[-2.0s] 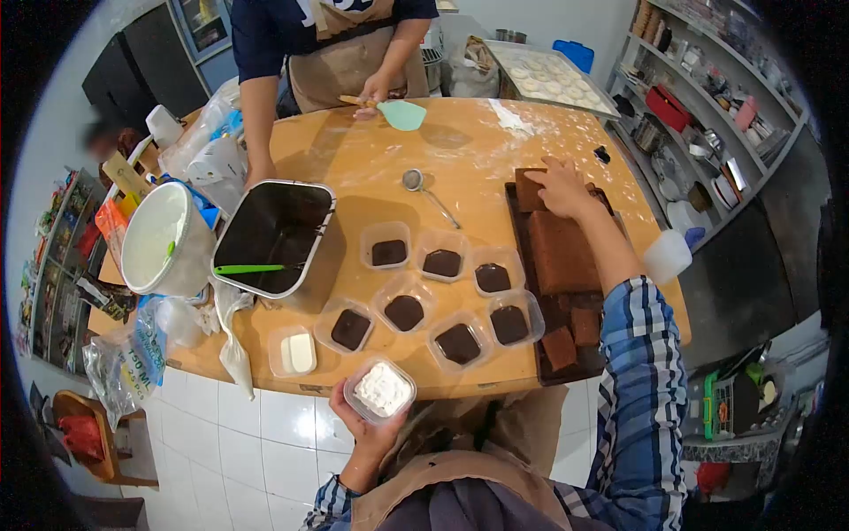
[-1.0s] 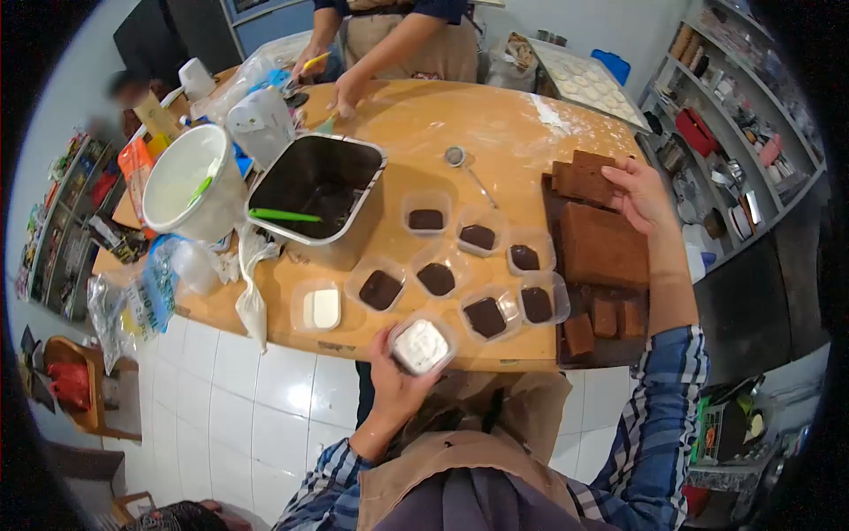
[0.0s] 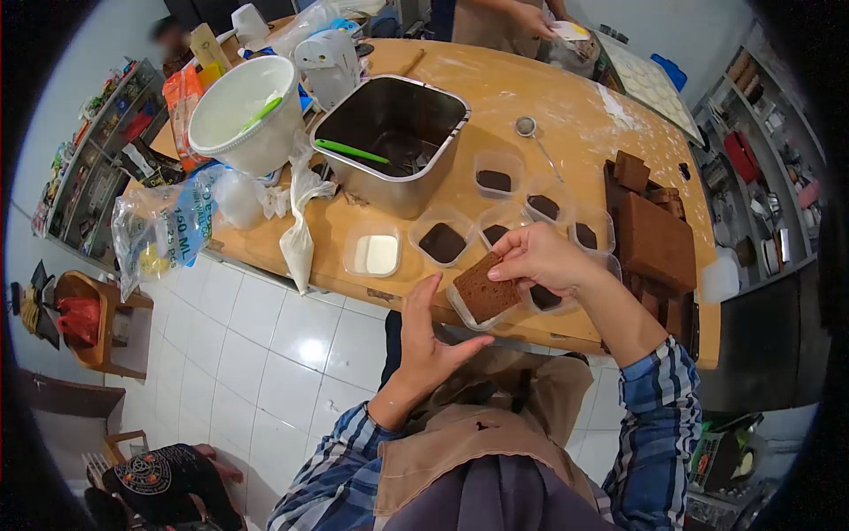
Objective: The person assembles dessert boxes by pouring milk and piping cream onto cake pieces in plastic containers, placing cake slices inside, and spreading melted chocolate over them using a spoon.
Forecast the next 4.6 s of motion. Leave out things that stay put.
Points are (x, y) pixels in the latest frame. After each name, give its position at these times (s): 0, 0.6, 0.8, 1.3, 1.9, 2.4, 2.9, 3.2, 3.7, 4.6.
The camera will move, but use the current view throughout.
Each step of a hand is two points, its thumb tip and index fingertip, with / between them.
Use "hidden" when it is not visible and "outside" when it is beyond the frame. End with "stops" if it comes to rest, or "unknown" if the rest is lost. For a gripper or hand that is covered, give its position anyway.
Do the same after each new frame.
left hand: (486, 340)/(436, 277) (485, 331)/(437, 274) (484, 330)/(438, 276) (484, 325)/(439, 274) (485, 324)/(438, 274) (484, 326)/(440, 274) (484, 325)/(441, 275) (482, 321)/(446, 273) (477, 320)/(449, 274) (487, 321)/(438, 270)
right hand: (491, 273)/(491, 263) (483, 279)/(486, 265) (486, 279)/(488, 265) (483, 281)/(488, 260) (507, 275)/(489, 263) (502, 275)/(485, 263) (511, 286)/(492, 266) (513, 288)/(487, 264) (515, 293)/(491, 265) (519, 272)/(516, 260)

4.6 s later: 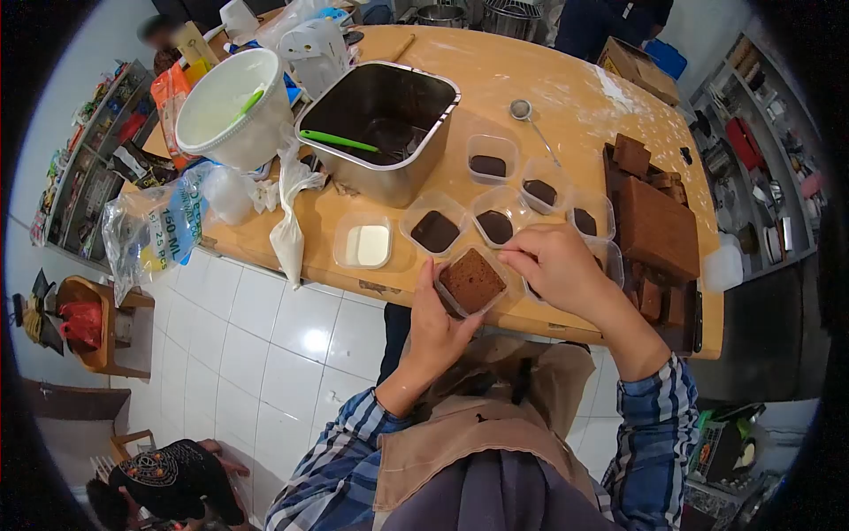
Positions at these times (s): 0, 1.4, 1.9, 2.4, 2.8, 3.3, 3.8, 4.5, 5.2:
clear plastic dessert box with cream layer: (470, 283) (513, 337) (516, 344) (517, 353) (517, 361) (510, 357) stops
square chocolate cake slice: (471, 280) (515, 333) (514, 336) (516, 353) (517, 360) (510, 356) (507, 364) (510, 349) (506, 356)
left hand: (483, 312)/(430, 260) (481, 345)/(534, 292) (474, 341)/(532, 306) (474, 330)/(550, 311) (481, 329)/(553, 315) (480, 302)/(539, 304) (526, 338)/(549, 323) (495, 295)/(559, 321) (491, 299)/(561, 329)
right hand: (514, 262)/(510, 250) (516, 386)/(505, 373) (513, 387)/(490, 374) (545, 361)/(536, 319) (546, 354)/(535, 319) (542, 349)/(529, 319) (521, 378)/(497, 362) (552, 396)/(528, 390) (591, 394)/(571, 374)

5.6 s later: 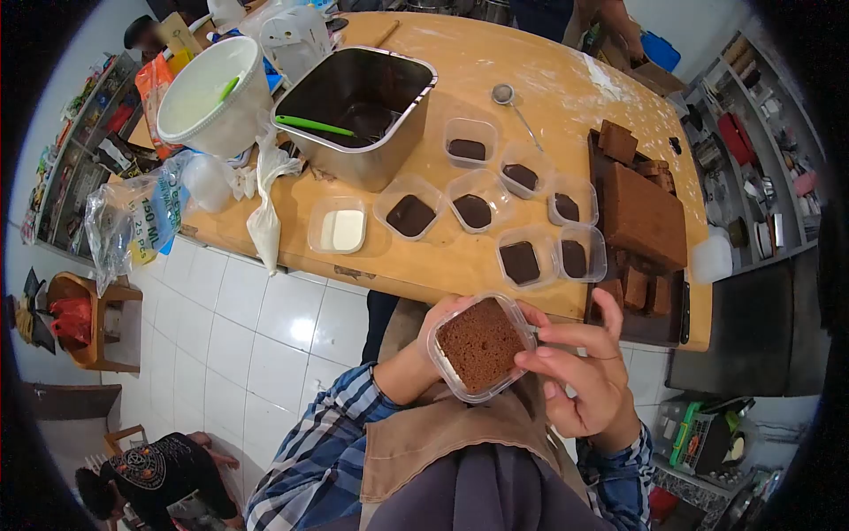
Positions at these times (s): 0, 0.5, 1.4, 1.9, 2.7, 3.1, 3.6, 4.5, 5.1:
clear plastic dessert box with cream layer: (482, 348) (479, 350) (475, 341) (472, 344) (480, 350) (472, 336) (476, 330) (353, 320) (273, 332)
square chocolate cake slice: (482, 346) (479, 348) (474, 339) (470, 342) (479, 352) (470, 335) (475, 330) (353, 318) (273, 331)
left hand: (467, 280)/(537, 318) (458, 290)/(514, 306) (453, 283)/(531, 310) (466, 287)/(535, 311) (494, 316)/(526, 323) (450, 280)/(502, 292) (454, 277)/(513, 287) (301, 304)/(382, 276) (233, 333)/(280, 295)
right hand: (557, 383)/(533, 356) (540, 383)/(523, 336) (520, 412)/(502, 365) (507, 411)/(489, 357) (484, 400)/(461, 344) (506, 383)/(500, 315) (507, 368)/(512, 292) (443, 276)/(445, 248) (346, 230)/(358, 223)

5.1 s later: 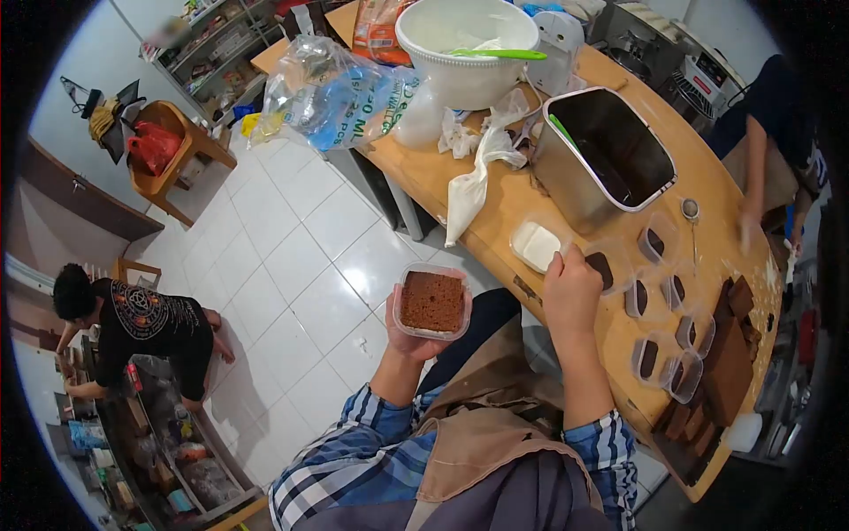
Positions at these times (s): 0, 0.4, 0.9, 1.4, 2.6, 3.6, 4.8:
clear plastic dessert box with cream layer: (432, 303) (442, 298) (525, 323) (605, 375) (614, 375) (620, 377) (627, 404)
square chocolate cake slice: (432, 301) (442, 297) (525, 323) (603, 375) (613, 371) (620, 374) (626, 404)
clear plastic container of milk: (537, 246) (537, 252) (625, 280) (678, 355) (695, 363) (704, 360) (681, 351)
left hand: (389, 280)/(457, 271) (398, 276)/(462, 267) (498, 285)/(554, 294) (614, 328)/(648, 340) (622, 328)/(656, 343) (620, 328)/(656, 355) (640, 354)/(664, 369)
right hand: (557, 255)/(566, 255) (562, 262)/(567, 259) (656, 303)/(667, 275) (699, 375)/(721, 352) (710, 383)/(734, 364) (716, 383)/(738, 365) (701, 372)/(723, 354)

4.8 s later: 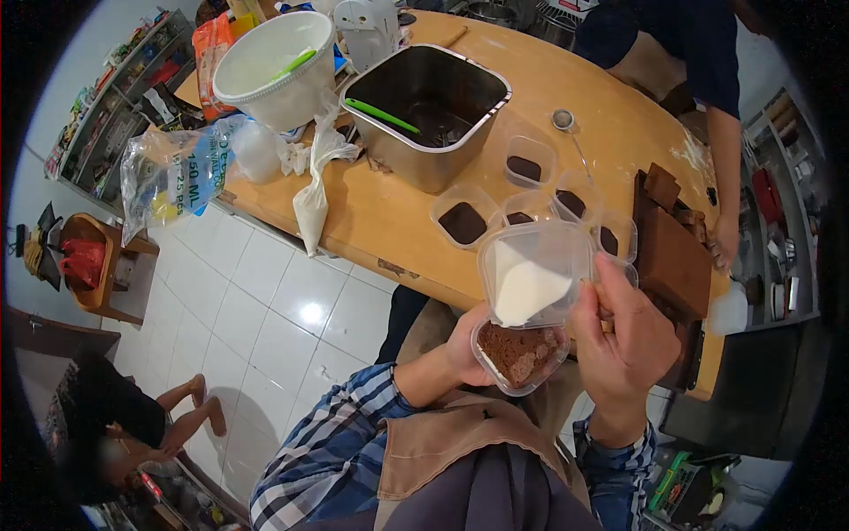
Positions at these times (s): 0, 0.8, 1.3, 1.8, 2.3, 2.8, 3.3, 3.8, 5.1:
clear plastic dessert box with cream layer: (520, 350) (502, 335) (517, 351) (506, 345) (509, 347) (505, 344) (499, 338) (401, 317) (465, 337)
square chocolate cake slice: (519, 350) (498, 334) (516, 351) (505, 342) (508, 344) (505, 341) (497, 335) (401, 315) (465, 336)
clear plastic container of milk: (536, 275) (561, 304) (558, 287) (571, 280) (563, 273) (557, 268) (556, 274) (454, 233) (378, 207)
left hand: (507, 292)/(558, 297) (506, 294)/(547, 288) (513, 300)/(555, 303) (485, 288)/(543, 293) (492, 288)/(546, 300) (488, 284)/(543, 299) (479, 281)/(531, 285) (361, 279)/(425, 287) (424, 300)/(484, 307)
right hand: (589, 288)/(601, 258) (608, 320)/(625, 288) (605, 303)/(623, 272) (613, 300)/(630, 272) (608, 290)/(628, 260) (604, 287)/(624, 258) (603, 291)/(622, 262) (499, 237)/(497, 218) (475, 383)/(500, 272)

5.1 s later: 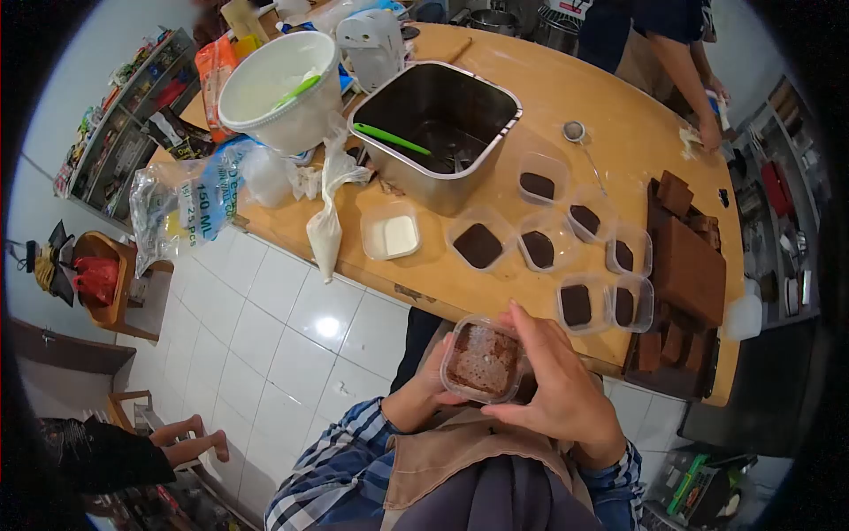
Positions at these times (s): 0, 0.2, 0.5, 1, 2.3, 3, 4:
clear plastic dessert box with cream layer: (483, 360) (508, 352) (515, 313) (517, 298) stops
square chocolate cake slice: (483, 358) (508, 349) (517, 310) (517, 297) stops
metal spoon: hidden hidden hidden hidden hidden (465, 167) (484, 146)
left hand: (442, 326)/(501, 329) (469, 322)/(514, 320) (425, 300)/(436, 285) (366, 149)/(370, 170) (385, 139)/(383, 158) (378, 121)/(360, 137) (389, 133)/(388, 110)
right hand: (493, 409)/(517, 303) (518, 393)/(548, 292) (523, 349)/(551, 268) (527, 342)/(552, 270) (468, 174)/(453, 172) (456, 120)/(456, 114) (512, 133)/(502, 125)

